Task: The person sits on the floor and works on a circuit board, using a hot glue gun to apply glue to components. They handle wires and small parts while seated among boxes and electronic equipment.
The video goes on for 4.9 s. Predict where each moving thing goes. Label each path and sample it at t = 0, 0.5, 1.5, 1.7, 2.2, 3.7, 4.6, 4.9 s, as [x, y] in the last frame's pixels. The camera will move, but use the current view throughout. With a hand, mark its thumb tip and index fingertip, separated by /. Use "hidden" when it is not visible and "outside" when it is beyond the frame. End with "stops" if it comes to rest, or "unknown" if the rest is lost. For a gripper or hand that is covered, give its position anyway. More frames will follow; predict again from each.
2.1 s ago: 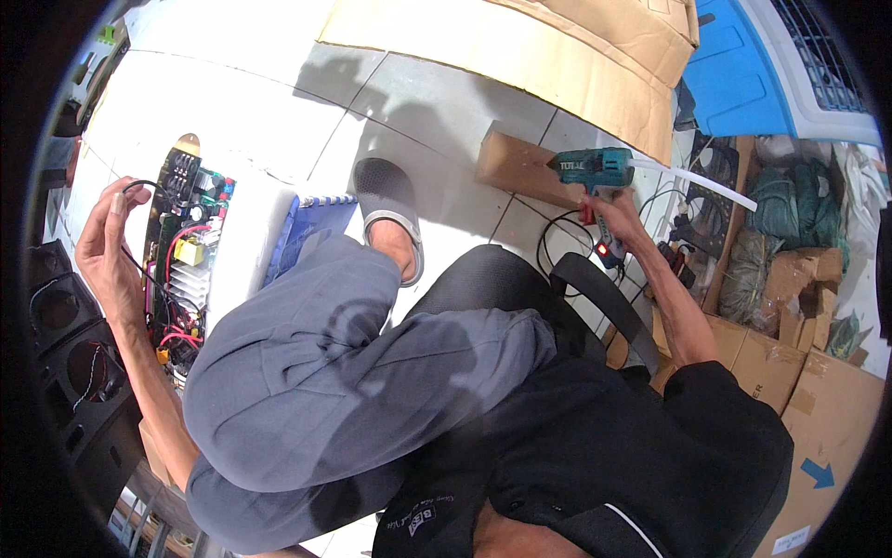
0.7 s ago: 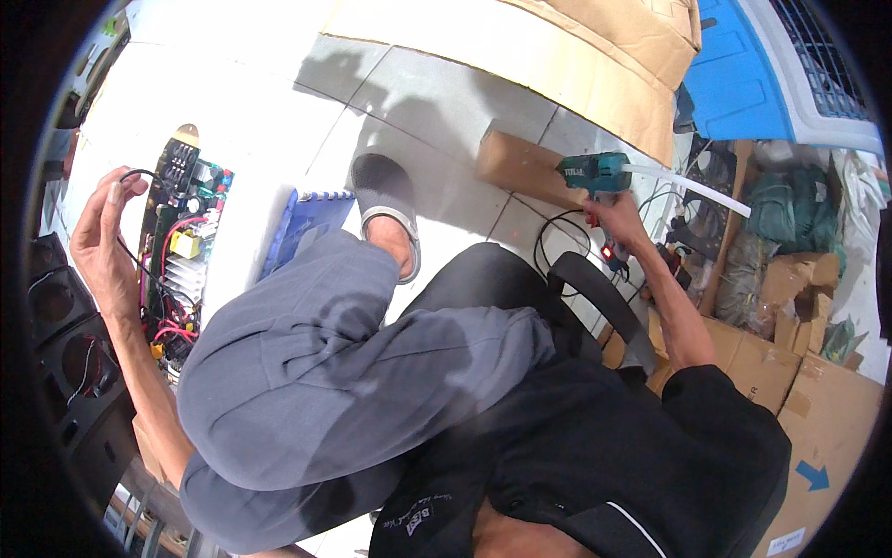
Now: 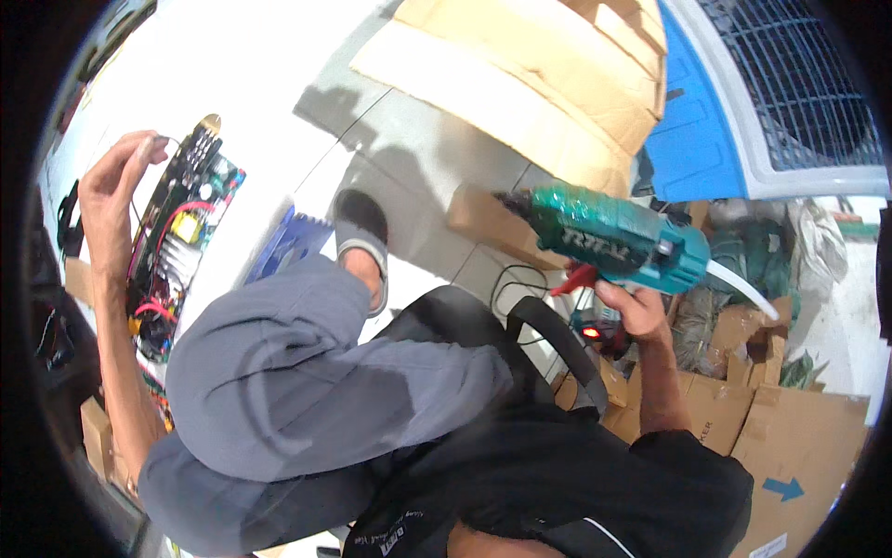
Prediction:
teal hot glue gun: [616, 243] [600, 215] [583, 204] [445, 204] [362, 183] [390, 171] [378, 167] [372, 172]
thin black cable: [135, 212] [141, 207] hidden hidden [195, 227] stops
left hand: [149, 148]/[158, 144] [150, 156]/[160, 153] [177, 136]/[186, 128] [191, 130]/[203, 122] [200, 121]/[217, 116] stops
right hand: [595, 291]/[584, 266] [577, 261]/[558, 231] [552, 288]/[527, 245] [412, 278]/[393, 257] [347, 259]/[332, 251] [372, 282]/[353, 238] [360, 262]/[346, 199] [357, 273]/[349, 209]

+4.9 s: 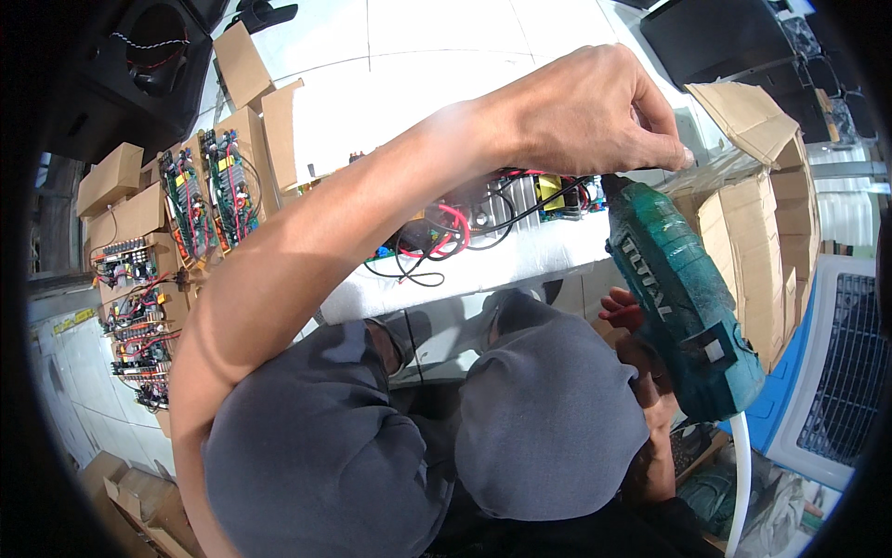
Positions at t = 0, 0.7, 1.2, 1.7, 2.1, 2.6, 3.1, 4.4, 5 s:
right hand: [626, 355]/[624, 296] [618, 357]/[627, 294] [618, 345]/[624, 291] [613, 356]/[622, 315] [612, 355]/[643, 311] [613, 347]/[641, 310] [616, 352]/[644, 316] [624, 352]/[635, 310] [621, 350]/[630, 316]

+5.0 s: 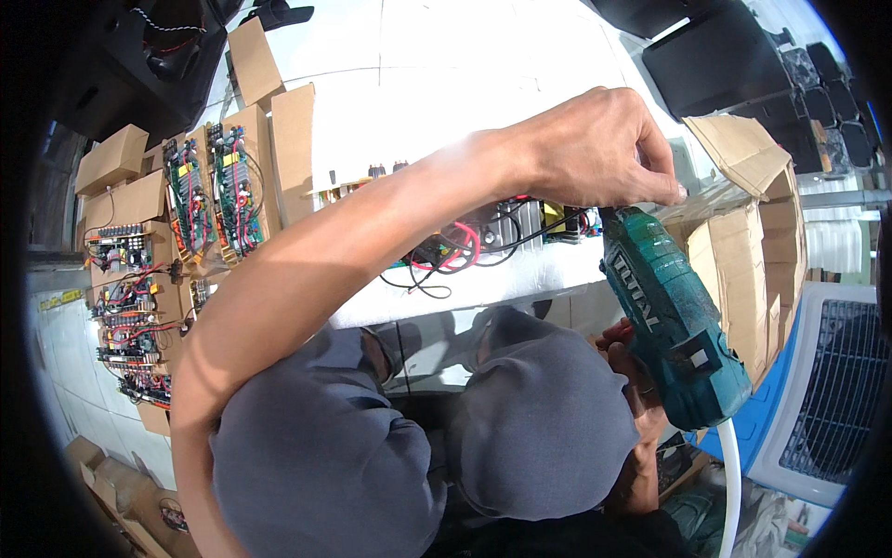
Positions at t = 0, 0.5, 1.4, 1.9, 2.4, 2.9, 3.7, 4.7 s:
teal hot glue gun: [673, 319] [688, 327] [687, 286] [707, 333] [728, 461] [663, 487] [642, 426] [633, 393]
thin black cable: [549, 226] [560, 223] [512, 217] [516, 162] [519, 113] [480, 68] [606, 148] [606, 148]
left hand: [677, 201]/[652, 196] [681, 197]/[653, 196] [632, 169]/[610, 177] [593, 159]/[581, 167] [545, 99]/[523, 109] [503, 87]/[483, 89] [719, 161]/[719, 127] [679, 349]/[683, 346]
right hand: [609, 363]/[619, 332] [620, 360]/[629, 336] [654, 334]/[632, 300] [696, 390]/[666, 349] [713, 499]/[712, 469] [654, 505]/[650, 490] [631, 426]/[618, 417] [625, 425]/[604, 406]

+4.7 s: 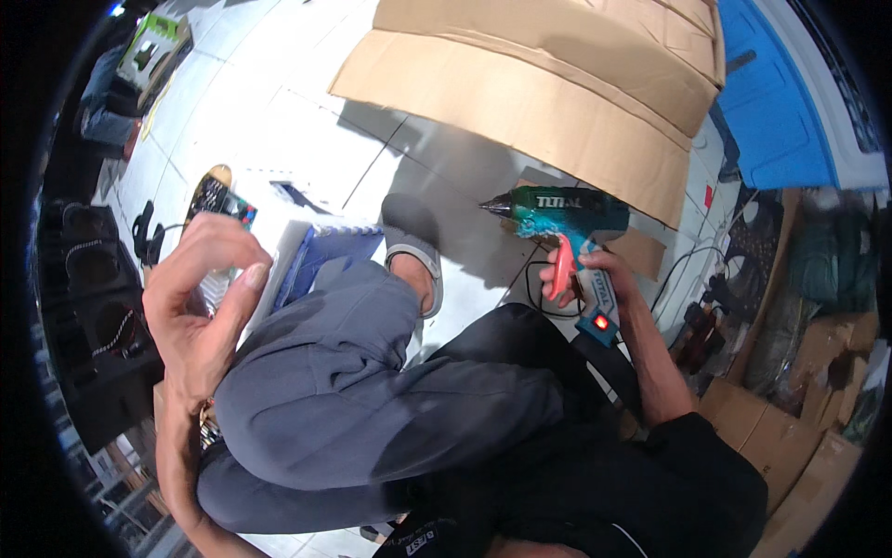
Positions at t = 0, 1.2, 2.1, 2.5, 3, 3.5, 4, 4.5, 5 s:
teal hot glue gun: [564, 216] [543, 276] [553, 261] [543, 259] [536, 250] [595, 208] [606, 223] [612, 235] [597, 234]
left hand: [255, 274]/[253, 268] [273, 274]/[271, 271] [268, 277]/[269, 270] [268, 279]/[270, 276] [267, 283]/[270, 279] [272, 279]/[270, 280] [252, 290]/[254, 289] stops
right hand: [583, 258]/[548, 255] [545, 323]/[538, 296] [541, 306]/[533, 284] [541, 303]/[533, 286] [546, 289]/[535, 268] [608, 222]/[599, 222] [617, 227]/[608, 231] [614, 241]/[601, 255] [583, 232]/[596, 234]

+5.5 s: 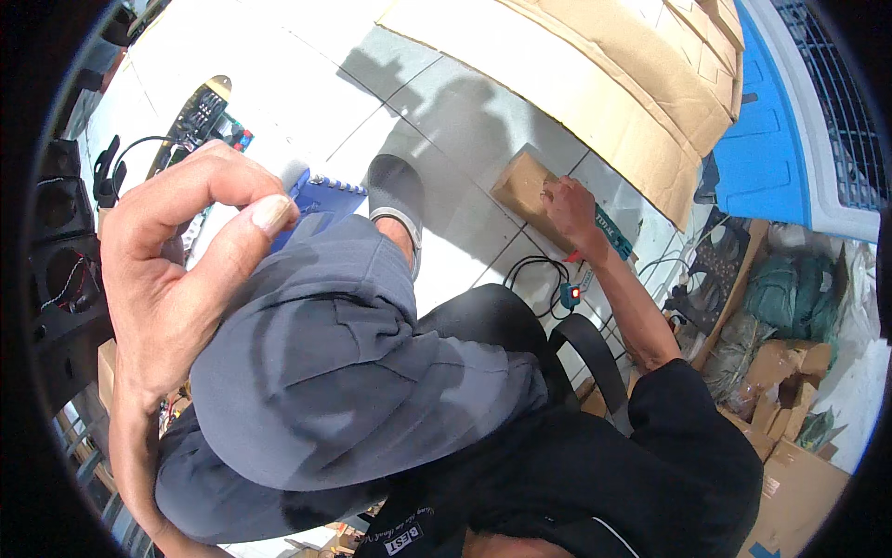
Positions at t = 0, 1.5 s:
left hand: [261, 219]/[268, 225] [291, 232]/[296, 226]
right hand: [543, 195]/[549, 196] [533, 197]/[539, 180]

